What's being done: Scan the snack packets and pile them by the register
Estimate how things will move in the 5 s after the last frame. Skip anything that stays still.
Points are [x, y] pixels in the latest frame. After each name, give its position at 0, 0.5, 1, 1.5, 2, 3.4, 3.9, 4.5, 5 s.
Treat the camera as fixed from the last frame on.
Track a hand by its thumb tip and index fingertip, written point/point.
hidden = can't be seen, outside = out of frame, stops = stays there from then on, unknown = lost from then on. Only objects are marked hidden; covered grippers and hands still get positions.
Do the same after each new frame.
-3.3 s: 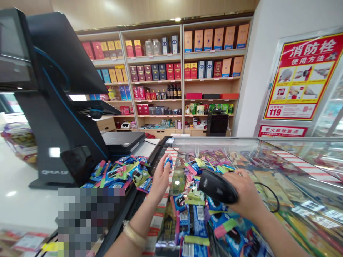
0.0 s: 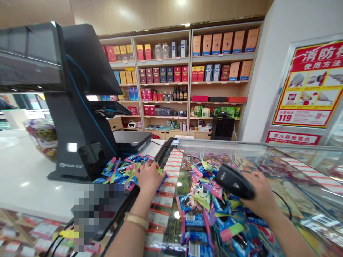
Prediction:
black barcode scanner: [235, 181] [235, 177] [235, 178] [228, 188] [226, 190] [240, 175] [239, 174] [238, 177] [223, 194]
blue snack packet with pink ends: [186, 203] [192, 195] [182, 176] [185, 173] [188, 175] hidden hidden hidden hidden
blue snack packet with pink ends: [195, 220] [195, 220] [195, 220] [195, 220] [195, 220] [195, 220] [193, 213] [191, 174] [185, 172]
left hand: [162, 171]/[158, 170] [196, 204]/[191, 192] [185, 181]/[185, 176] [181, 166]/[187, 168] [183, 167]/[191, 171] [194, 220]/[194, 204] [188, 229]/[188, 208] [191, 182]/[186, 176] [186, 175]/[181, 174]
right hand: [237, 188]/[234, 182] [240, 185]/[237, 181] [239, 185]/[237, 181] [232, 192]/[229, 189] [231, 196]/[229, 194] [241, 183]/[239, 174] [240, 183]/[239, 173] [241, 184]/[240, 181] [226, 200]/[226, 195]

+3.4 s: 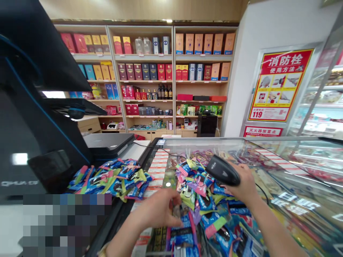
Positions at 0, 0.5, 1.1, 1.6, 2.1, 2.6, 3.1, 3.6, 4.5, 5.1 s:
black barcode scanner: [222, 171] [222, 170] [221, 173] [207, 192] [207, 192] [213, 184] [222, 174] [222, 176] [222, 175] [215, 184]
blue snack packet with pink ends: [182, 221] [179, 216] [174, 176] [169, 175] [170, 175] [141, 162] [128, 167] hidden hidden hidden
blue snack packet: [185, 252] [185, 252] [185, 252] [185, 252] [185, 252] [185, 252] [185, 252] [184, 227] [182, 186] [169, 173]
left hand: [180, 224]/[179, 206] [173, 235]/[174, 212] [175, 184]/[170, 178] [170, 178]/[165, 177] [171, 178]/[166, 179] [141, 166]/[139, 163] [134, 167]/[133, 159] [190, 252]/[197, 238] [183, 194]/[186, 182] [174, 181]/[170, 165]
right hand: [223, 178]/[221, 170] [223, 178]/[221, 169] [224, 179]/[222, 176] [210, 197]/[210, 193] [210, 198]/[211, 195] [218, 188]/[214, 185] [225, 180]/[221, 171] [225, 181]/[221, 174] [226, 181]/[221, 174] [218, 188]/[215, 185]

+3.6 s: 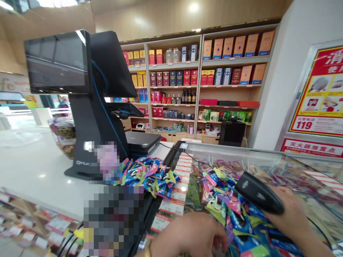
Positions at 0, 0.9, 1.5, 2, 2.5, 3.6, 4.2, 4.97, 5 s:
black barcode scanner: [259, 193] [260, 192] [252, 200] [243, 210] [245, 206] [260, 183] [268, 179] [262, 178] [263, 178]
blue snack packet: [214, 239] [214, 194] [197, 177] [196, 177] [193, 173] hidden hidden hidden hidden
bunch of blue snack packets: [260, 241] [260, 241] [260, 241] [260, 241] [260, 241] outside [271, 248] [255, 219] [257, 218]
left hand: outside/[226, 255] [215, 202]/[217, 190] [203, 186]/[198, 169] [194, 183]/[195, 172] [192, 177]/[189, 168] outside/[286, 256] outside [249, 241]/[266, 238] [248, 235]/[265, 231]
right hand: [262, 200]/[257, 190] [264, 200]/[258, 191] [255, 206]/[251, 201] [247, 213]/[245, 210] [249, 210]/[246, 206] [266, 194]/[261, 185] [269, 188]/[271, 184] [261, 184]/[266, 184] [263, 184]/[267, 183]

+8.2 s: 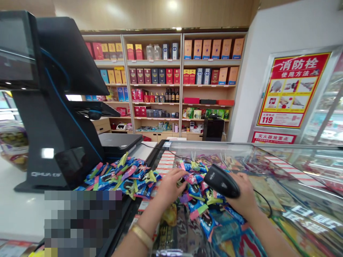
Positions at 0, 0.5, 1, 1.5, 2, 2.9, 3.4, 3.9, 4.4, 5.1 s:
black barcode scanner: [221, 181] [220, 182] [216, 186] [218, 185] [220, 185] [225, 177] [223, 179] [214, 189] [213, 190] [220, 183]
blue snack packet with pink ends: [184, 178] [182, 166] [184, 166] [179, 163] [124, 154] hidden hidden hidden hidden hidden
blue snack packet with green ends: hidden hidden hidden hidden hidden [182, 182] [175, 168] [180, 171] [181, 171] [134, 156]
left hand: [186, 181]/[189, 174] [183, 172]/[180, 171] [187, 176]/[183, 177] [180, 170]/[176, 171] [124, 159]/[123, 161] [185, 191]/[183, 176] [173, 168]/[176, 168] [178, 170]/[180, 167] [178, 170]/[181, 167] [138, 160]/[130, 152]
right hand: [224, 187]/[221, 181] [222, 187]/[220, 181] [221, 192]/[220, 190] [222, 192]/[218, 188] [222, 190]/[218, 184] [227, 184]/[226, 177] [226, 185]/[224, 180] [219, 195]/[215, 189] [220, 195]/[212, 186] [222, 189]/[219, 183]

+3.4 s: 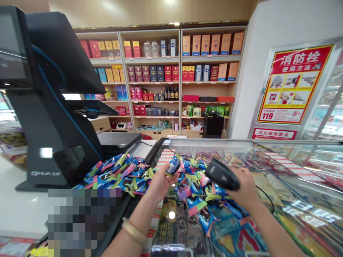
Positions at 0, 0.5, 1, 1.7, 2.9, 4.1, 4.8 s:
black barcode scanner: [222, 175] [212, 186] [212, 186] [219, 180] [218, 177] [218, 178] [209, 188]
blue snack packet with green ends: [174, 166] [179, 168] [180, 168] [132, 154] hidden hidden hidden
blue snack packet with green ends: hidden hidden hidden hidden [192, 183] [193, 186] [176, 169]
left hand: [171, 165]/[175, 166] [177, 167]/[179, 164] [177, 167]/[180, 164] [136, 158]/[129, 150] [184, 182]/[185, 165] [189, 190]/[196, 181] [181, 174]/[177, 164]
right hand: [225, 181]/[223, 176] [218, 191]/[213, 185] [218, 191]/[211, 183] [221, 185]/[218, 179] [222, 183]/[218, 178] [221, 184]/[219, 178] [214, 192]/[210, 188]

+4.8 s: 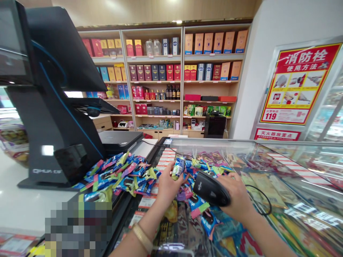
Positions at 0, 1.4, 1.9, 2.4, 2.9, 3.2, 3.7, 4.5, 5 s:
black barcode scanner: [211, 189] [219, 183] [218, 180] [219, 181] [215, 188] [215, 188] [216, 185] stops
blue snack packet with green ends: [178, 169] [149, 161] stops
blue snack packet with pink ends: hidden [185, 192] [185, 190] [180, 172] [179, 175] [180, 176] [163, 167] [156, 176] [156, 176]
left hand: [182, 174]/[179, 163] [169, 169]/[168, 161] [183, 201]/[191, 186] [180, 168]/[181, 169] [176, 163]/[174, 166] [177, 165]/[175, 168] [164, 162]/[165, 163] [183, 181]/[185, 169] [182, 178]/[187, 176]
right hand: [216, 193]/[213, 189] [223, 188]/[220, 184] [221, 186]/[219, 182] [222, 186]/[221, 183] [221, 192]/[217, 189] [221, 193]/[215, 188] [222, 193]/[216, 185] [222, 191]/[217, 186] [221, 191]/[218, 187]

